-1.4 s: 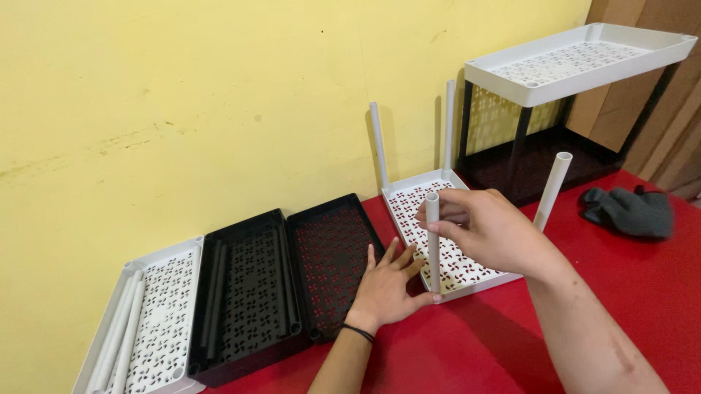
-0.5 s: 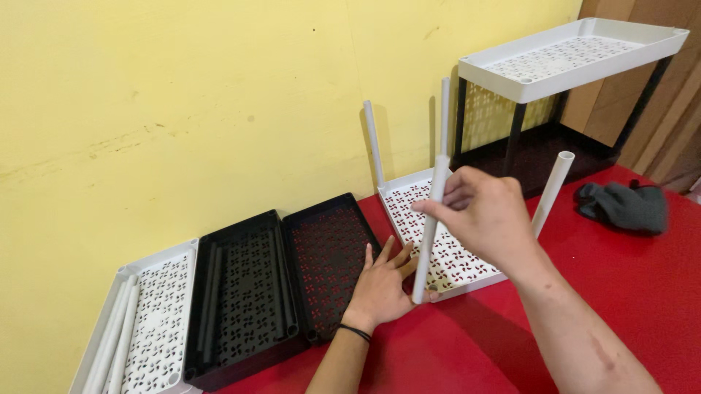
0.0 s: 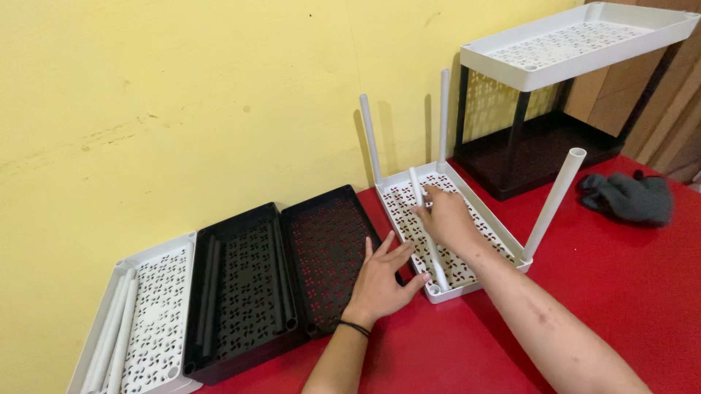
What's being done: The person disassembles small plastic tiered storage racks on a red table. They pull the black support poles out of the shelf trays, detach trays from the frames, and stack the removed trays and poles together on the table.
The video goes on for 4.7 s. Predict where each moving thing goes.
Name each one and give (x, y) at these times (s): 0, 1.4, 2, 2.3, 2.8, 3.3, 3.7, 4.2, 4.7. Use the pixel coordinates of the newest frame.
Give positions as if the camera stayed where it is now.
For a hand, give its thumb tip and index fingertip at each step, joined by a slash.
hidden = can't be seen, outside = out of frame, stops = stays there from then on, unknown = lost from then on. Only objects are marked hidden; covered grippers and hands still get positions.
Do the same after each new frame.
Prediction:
white plastic pole: (554, 204) (538, 190) (538, 188) (543, 189) (538, 187) (531, 183) (525, 181) (508, 164) (416, 213)
left hand: (430, 278)/(413, 248) (440, 286)/(446, 269) (441, 283)/(464, 259) (440, 285)/(464, 261) (439, 284)/(464, 260) (440, 285)/(464, 259) (441, 286)/(465, 260) (447, 282)/(469, 259) (409, 251)/(390, 231)
right hand: (412, 210)/(423, 192) (530, 162)/(520, 152) (514, 165)/(515, 154) (517, 166)/(537, 137) (521, 178)/(522, 167) (505, 170)/(527, 161) (511, 170)/(515, 164) (531, 141)/(558, 143) (421, 213)/(425, 196)

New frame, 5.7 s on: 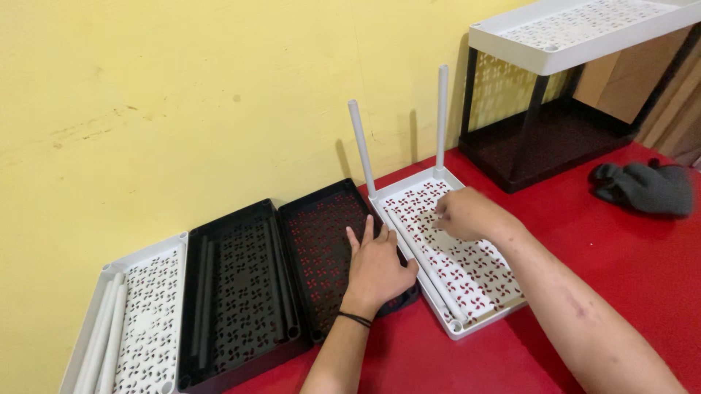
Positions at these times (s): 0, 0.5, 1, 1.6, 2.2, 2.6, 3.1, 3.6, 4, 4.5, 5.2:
white plastic pole: (441, 117) (448, 123) (451, 122) (460, 98) (443, 281) stops
white plastic pole: (363, 148) (363, 148) (363, 148) (363, 148) (363, 148) (362, 167) (363, 157) (366, 156) (415, 190) (448, 278) (326, 262)
white perforated tray: (451, 247) (465, 261) (459, 263) (458, 259) (459, 265) (459, 265) (459, 265) (459, 265) (459, 265) (459, 265) (465, 255)
left hand: (414, 260)/(392, 227) (439, 221)/(425, 195) (435, 218)/(424, 194) (430, 203)/(419, 193) (386, 219)/(367, 197) (385, 222)/(368, 202) (384, 225)/(367, 204) (384, 225)/(367, 202) (385, 224)/(375, 206) (390, 226)/(378, 211) (393, 221)/(384, 220)
right hand: (435, 225)/(440, 214) (439, 163)/(442, 145) (436, 160)/(451, 158) (439, 148)/(446, 139) (420, 243)/(431, 235) (373, 172)/(364, 154) (366, 175)/(368, 164) (362, 175)/(365, 164) (411, 198)/(419, 184) (435, 274)/(452, 273) (496, 211)/(481, 192)

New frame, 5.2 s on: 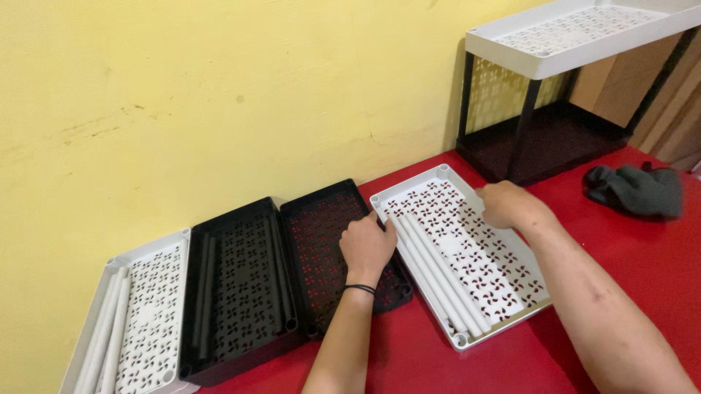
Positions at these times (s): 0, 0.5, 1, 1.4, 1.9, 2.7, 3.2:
white perforated tray: (458, 253) (356, 240) (340, 248) (339, 247) (338, 247) stops
black and white two-tier rack: (570, 88) (570, 88) (570, 88) (570, 88) (570, 88) (581, 90) (528, 116)
left hand: (390, 219)/(380, 219) (294, 217)/(287, 216) (281, 235)/(285, 233) (283, 227)/(286, 226) (312, 227)/(299, 225) (475, 159)/(445, 133) (438, 115)/(414, 97)
right hand: (491, 211)/(477, 193) (394, 199)/(392, 194) (373, 215)/(374, 211) (367, 213)/(369, 209) (362, 199)/(375, 198) (552, 105)/(536, 104) (586, 118)/(548, 142)

